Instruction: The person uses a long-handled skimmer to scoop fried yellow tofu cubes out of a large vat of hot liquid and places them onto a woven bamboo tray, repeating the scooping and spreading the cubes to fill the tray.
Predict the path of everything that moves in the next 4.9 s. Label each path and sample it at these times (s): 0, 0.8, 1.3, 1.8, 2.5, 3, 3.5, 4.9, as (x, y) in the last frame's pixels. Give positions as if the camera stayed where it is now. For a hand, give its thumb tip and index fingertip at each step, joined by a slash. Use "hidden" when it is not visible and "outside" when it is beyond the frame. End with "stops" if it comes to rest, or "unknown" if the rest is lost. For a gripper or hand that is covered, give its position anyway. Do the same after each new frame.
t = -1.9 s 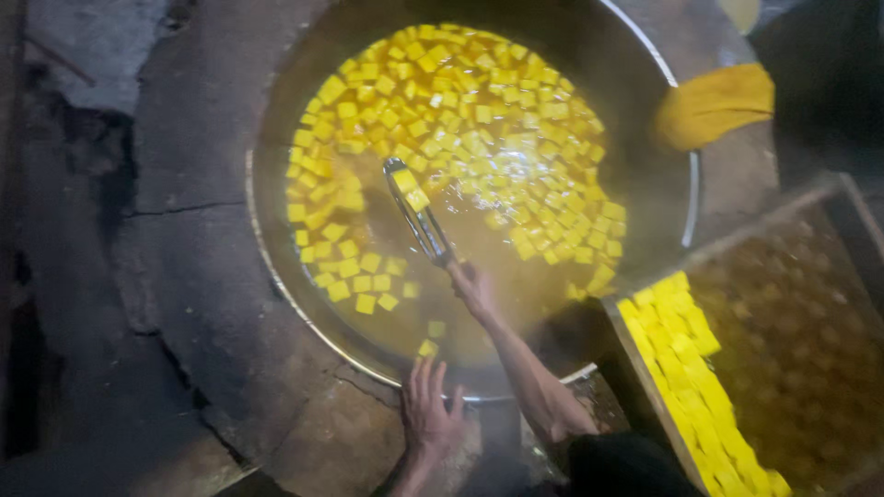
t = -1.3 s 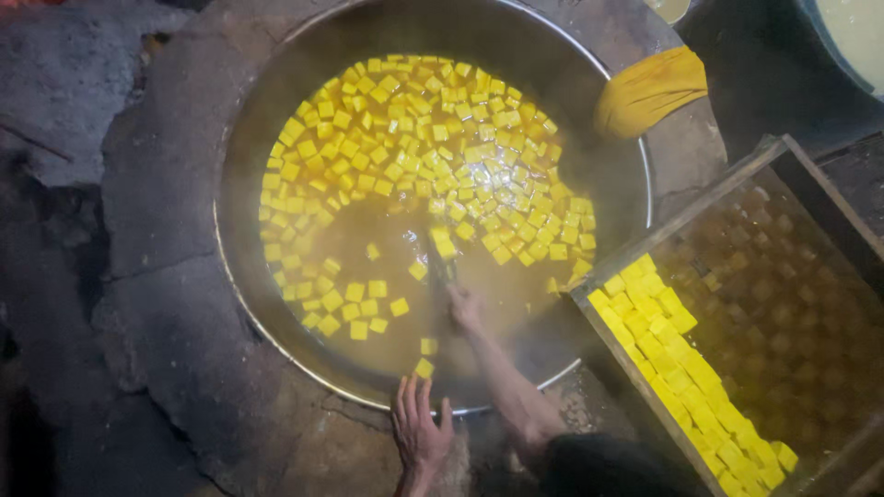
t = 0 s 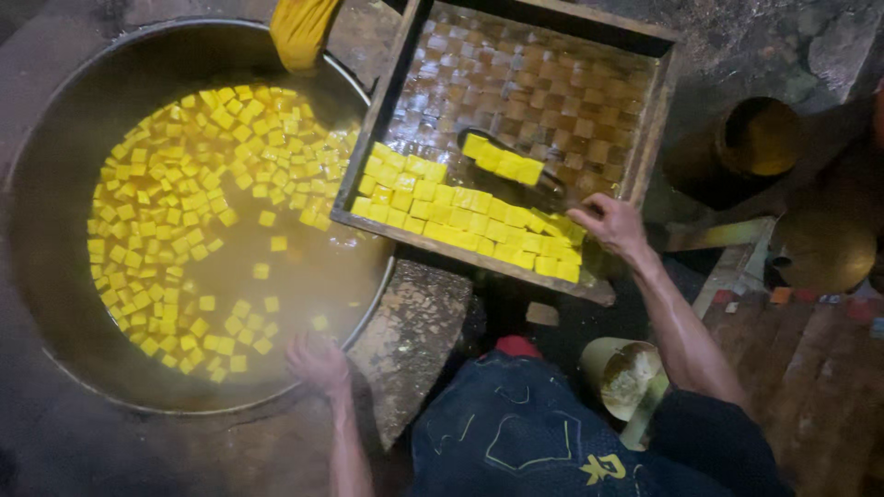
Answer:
long slotted metal skimmer: (528, 174) (517, 191) (287, 262) (269, 251) (300, 153) (600, 186) (622, 179) (592, 205)
scoop of yellow tofu cubes: (503, 160) (494, 203) hidden hidden hidden hidden hidden hidden
scoop of yellow tofu cubes: hidden hidden hidden hidden (271, 125) (565, 174) (544, 198) hidden
yellow tofu cube: hidden (331, 340) (329, 338) (329, 338) (329, 338) (336, 330) (463, 243) hidden
left hand: (327, 338)/(302, 330) (341, 344)/(321, 339) (317, 352)/(290, 350) (338, 354)/(317, 351) (323, 354)/(304, 355) (348, 321)/(324, 311) (485, 235)/(469, 218) (493, 264)/(488, 244)
right hand: (572, 215)/(586, 209) (561, 223)/(573, 215) (342, 275)/(354, 274) (272, 260)/(298, 262) (362, 188)/(370, 193) (654, 224)/(669, 217) (672, 221)/(694, 215) (648, 241)/(666, 232)

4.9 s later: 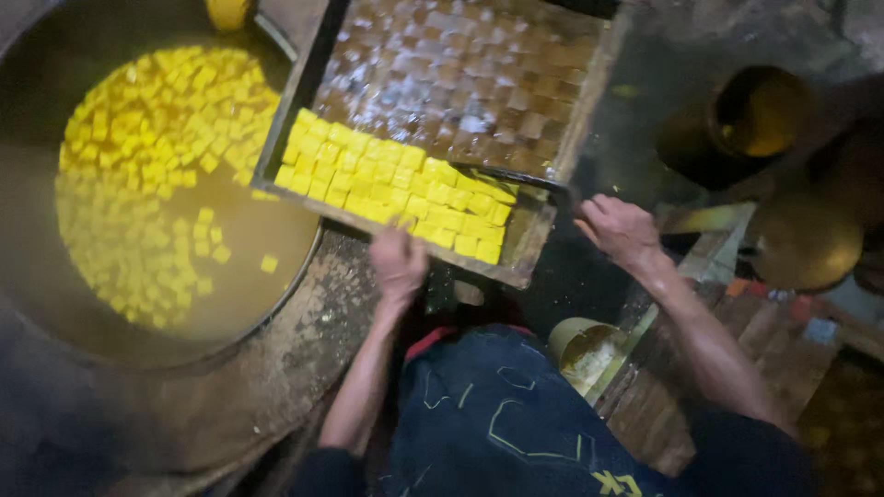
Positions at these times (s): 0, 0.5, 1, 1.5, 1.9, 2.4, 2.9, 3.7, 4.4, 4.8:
long slotted metal skimmer: (522, 181) (493, 105) (242, 225) (243, 244) (163, 254) (147, 247) (228, 187) (176, 202) (226, 205) (136, 149)
scoop of yellow tofu cubes: hidden hidden hidden hidden (131, 255) (118, 239) (221, 184) (163, 200) (224, 201) (127, 129)
left hand: (417, 239)/(412, 219) (267, 328)/(248, 325) (237, 319)/(213, 317) (251, 326)/(234, 322) (246, 326)/(233, 324) (243, 327)/(230, 324) (246, 327)/(234, 323) (241, 327)/(231, 324) (243, 326)/(232, 323) (238, 322)/(223, 319)
right hand: (578, 221)/(595, 213) (532, 174)/(554, 169) (281, 245)/(304, 245) (247, 251)/(267, 241) (177, 256)/(201, 249) (181, 253)/(206, 256) (237, 199)/(266, 200) (191, 210)/(208, 207) (221, 212)/(243, 216) (167, 176)/(190, 188)

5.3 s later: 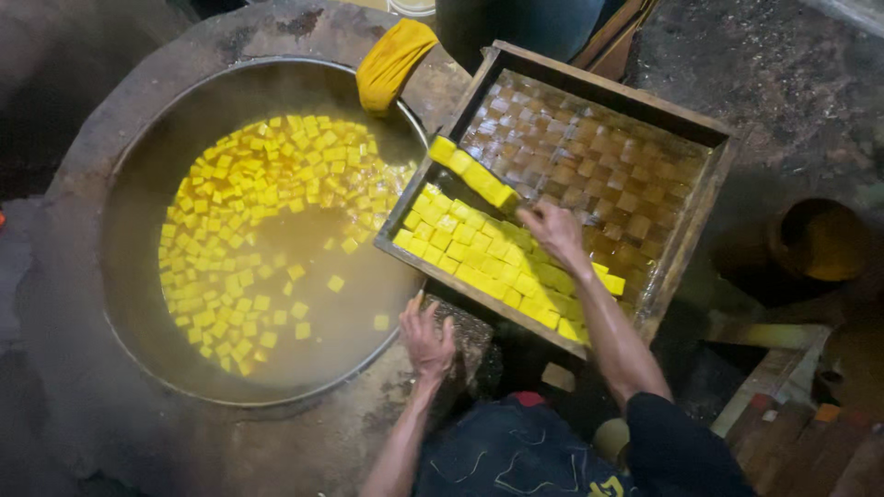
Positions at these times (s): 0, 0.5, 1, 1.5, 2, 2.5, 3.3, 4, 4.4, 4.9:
long slotted metal skimmer: (489, 185) (501, 178) (521, 218) (520, 207) (560, 240) (558, 232) (519, 211) (319, 298) (283, 285) (277, 296)
scoop of yellow tofu cubes: (471, 171) (469, 192) (475, 212) hidden hidden hidden hidden hidden hidden hidden
left hand: (448, 320)/(433, 304) (426, 351)/(410, 339) (419, 325)/(403, 316) (437, 233)/(428, 213) (478, 199)/(488, 187) (456, 179)/(460, 174) (416, 246)/(422, 222) (317, 379)/(287, 372) (332, 387)/(299, 382) (328, 391)/(301, 382)
right hand: (518, 210)/(529, 212) (530, 219)/(542, 208) (559, 255)/(574, 248) (555, 243)/(572, 237) (594, 292)/(611, 286) (586, 288)/(598, 284) (540, 238)/(551, 234) (350, 307)/(374, 310) (294, 293)/(314, 285) (305, 311)/(319, 308)

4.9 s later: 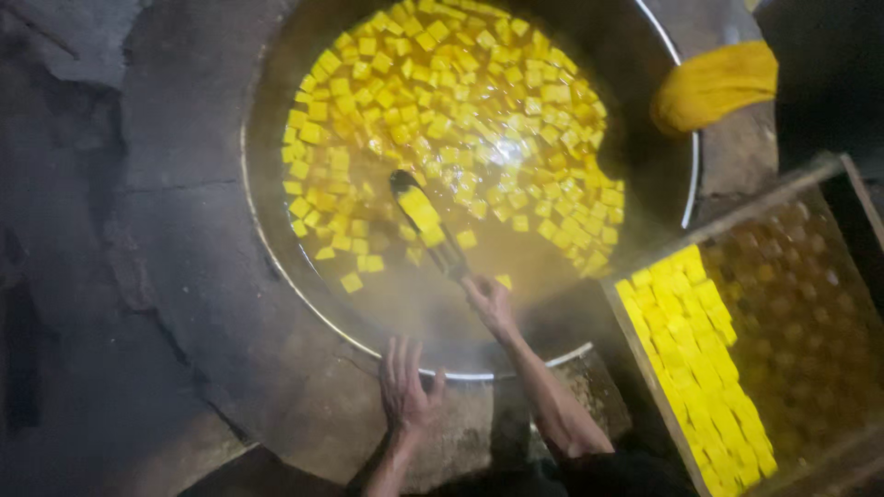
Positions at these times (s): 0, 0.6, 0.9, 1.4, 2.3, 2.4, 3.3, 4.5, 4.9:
long slotted metal skimmer: (434, 232) (476, 209) (539, 152) (756, 365) (798, 430) (766, 436) (482, 285) (816, 474) outside
scoop of yellow tofu cubes: (421, 215) (474, 191) (530, 123) (728, 322) (724, 367) (724, 367) hidden hidden hidden
scoop of yellow tofu cubes: hidden hidden hidden hidden hidden hidden hidden (807, 434) (783, 453)
left hand: (441, 372)/(416, 343) (433, 368)/(414, 345) (425, 362)/(409, 341) (438, 346)/(424, 333) (485, 364)/(476, 348) (472, 367)/(461, 353) (460, 365)/(443, 342) (514, 346)/(512, 330) (713, 356)/(725, 336)
right hand: (460, 273)/(464, 273) (467, 232)/(475, 238) (526, 212)/(524, 214) (775, 436)/(769, 431) outside outside (497, 312)/(503, 322) outside outside

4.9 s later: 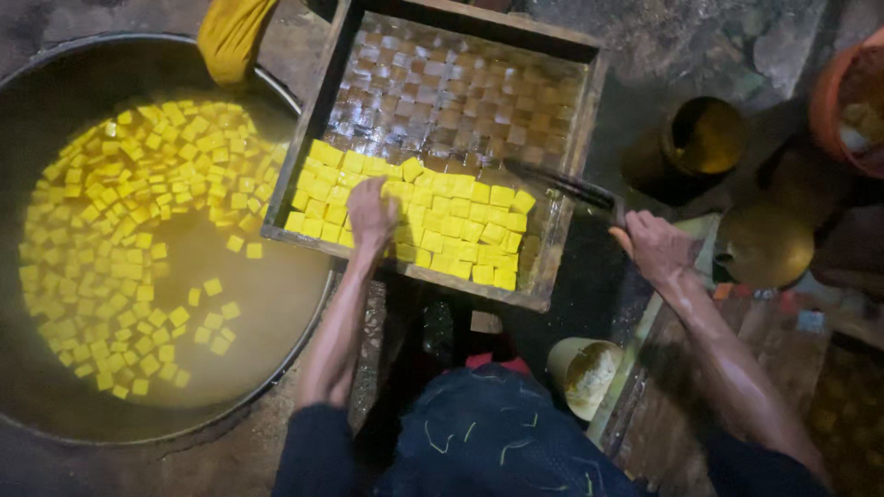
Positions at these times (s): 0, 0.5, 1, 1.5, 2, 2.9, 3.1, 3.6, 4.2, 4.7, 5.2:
long slotted metal skimmer: (569, 185) (583, 215) (562, 212) (295, 238) (248, 298) (143, 329) (155, 320) (151, 282) (177, 186) (387, 128) (397, 140)
scoop of yellow tofu cubes: hidden hidden hidden hidden hidden (114, 338) (136, 319) (138, 281) (152, 178) (366, 120) (357, 141)
left hand: (395, 192)/(383, 172) (408, 163)/(404, 133) (391, 199)/(377, 184) (215, 387)/(203, 376) (240, 387)/(214, 390) (237, 392)/(217, 393) (236, 392)/(216, 393) (241, 393)/(225, 391) (235, 389)/(221, 392) (294, 333)/(278, 325) (313, 346)/(292, 337)
right hand: (608, 235)/(630, 232) (628, 272)/(643, 264) (607, 274)/(621, 265) (363, 284)/(366, 276) (274, 298)/(297, 287) (159, 322)/(181, 316) (190, 319)/(215, 322) (174, 285)/(195, 281) (245, 201)/(260, 203) (427, 153)/(442, 146) (421, 169)/(432, 161)

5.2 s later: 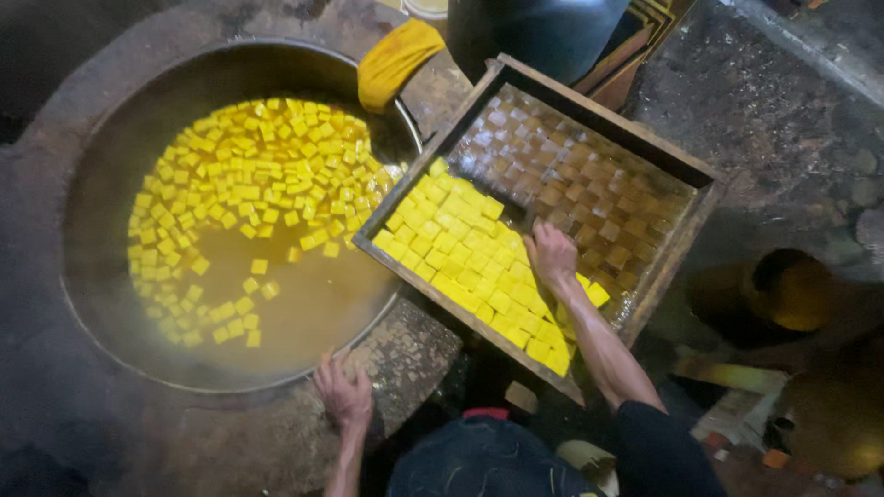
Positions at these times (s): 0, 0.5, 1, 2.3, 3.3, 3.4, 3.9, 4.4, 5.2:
long slotted metal skimmer: (506, 204) (496, 172) (298, 277) (257, 297) (401, 217) (478, 227) (562, 236) (582, 242) (694, 364)
scoop of yellow tofu cubes: hidden hidden hidden (260, 300) (389, 206) (463, 215) (535, 235) (535, 234) hidden
left hand: (361, 367)/(346, 351) (323, 363)/(308, 352) (293, 364)/(274, 355) (296, 373)/(283, 364) (290, 371)/(274, 364) (289, 366)/(274, 360) (358, 323)/(346, 309) (420, 300)/(413, 285) (578, 233)/(576, 226)
right hand: (519, 237)/(531, 233) (520, 216)/(532, 212) (323, 289)/(349, 297) (273, 308)/(295, 306) (445, 259)/(448, 258) (514, 268)/(517, 265) (598, 283)/(614, 279) (612, 292)/(632, 292) (686, 450)/(701, 454)

